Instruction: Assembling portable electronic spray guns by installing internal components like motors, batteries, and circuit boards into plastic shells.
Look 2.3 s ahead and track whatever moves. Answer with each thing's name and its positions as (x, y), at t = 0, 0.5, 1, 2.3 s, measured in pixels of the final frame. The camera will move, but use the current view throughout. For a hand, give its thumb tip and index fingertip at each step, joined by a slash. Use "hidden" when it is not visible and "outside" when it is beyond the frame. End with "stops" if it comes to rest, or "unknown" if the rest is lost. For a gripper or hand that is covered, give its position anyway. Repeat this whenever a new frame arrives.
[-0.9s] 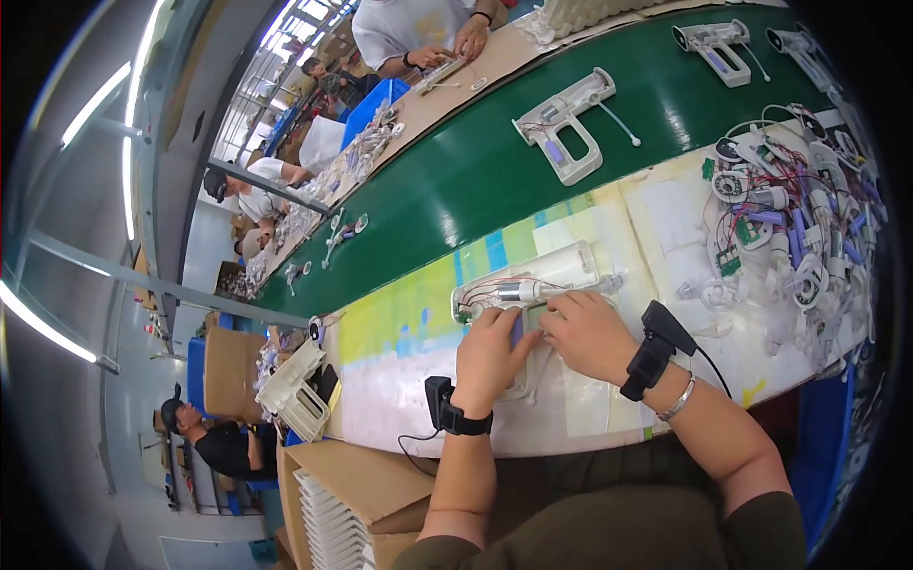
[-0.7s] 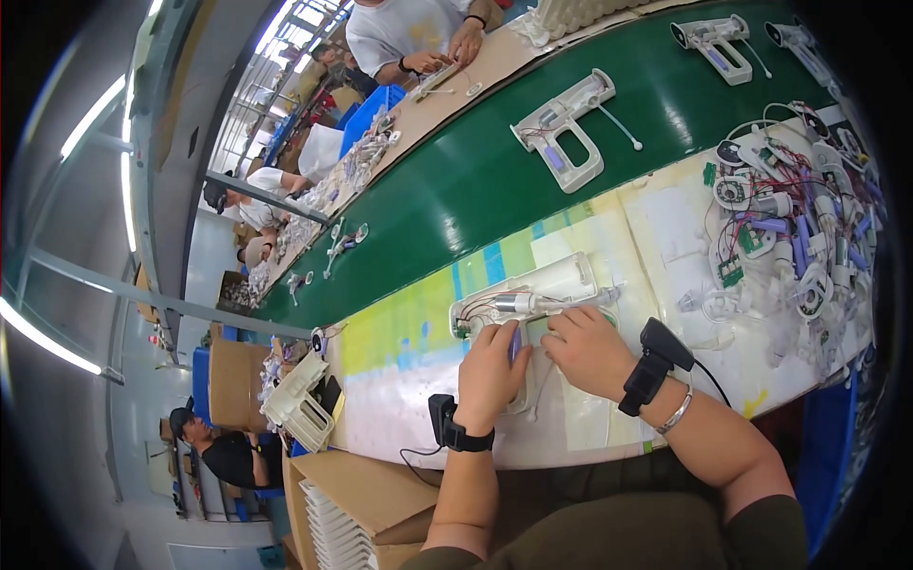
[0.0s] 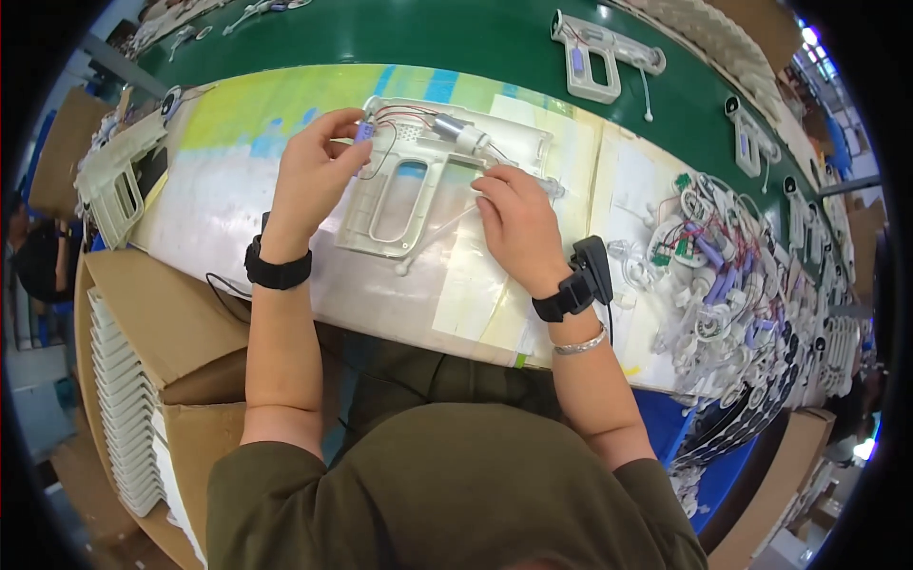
purple battery with wires: (364, 134) (373, 155) (378, 179) (382, 188)
left hand: (367, 144)/(362, 117) (364, 171)/(359, 147) (382, 185)/(384, 165) (376, 195)/(373, 175)
right hand: (483, 203)/(480, 189) (411, 162)/(396, 137) (410, 151)/(408, 146) (421, 148)/(419, 148)

